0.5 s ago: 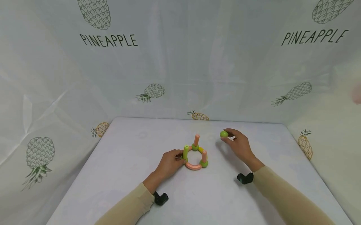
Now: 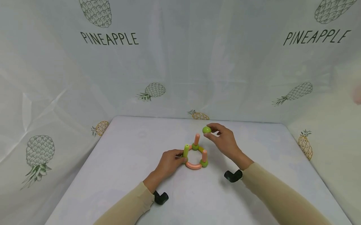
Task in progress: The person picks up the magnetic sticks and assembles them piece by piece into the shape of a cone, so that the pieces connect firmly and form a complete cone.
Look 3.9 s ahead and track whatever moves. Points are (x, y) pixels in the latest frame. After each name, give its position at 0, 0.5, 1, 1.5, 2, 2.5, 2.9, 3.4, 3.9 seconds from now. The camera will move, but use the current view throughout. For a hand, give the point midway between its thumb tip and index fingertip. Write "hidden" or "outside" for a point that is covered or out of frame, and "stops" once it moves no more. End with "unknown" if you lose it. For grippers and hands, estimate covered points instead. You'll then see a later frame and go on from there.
green magnetic ball: (206, 130) (199, 133) (198, 135) (196, 138) stops
left hand: (187, 157) (187, 157) (188, 156) (189, 155) (190, 155) (190, 155) (190, 155) (190, 153) (194, 142)
right hand: (207, 131) (199, 134) (199, 136) (197, 140) (195, 142) (195, 142) (196, 142) (207, 144) (205, 158)

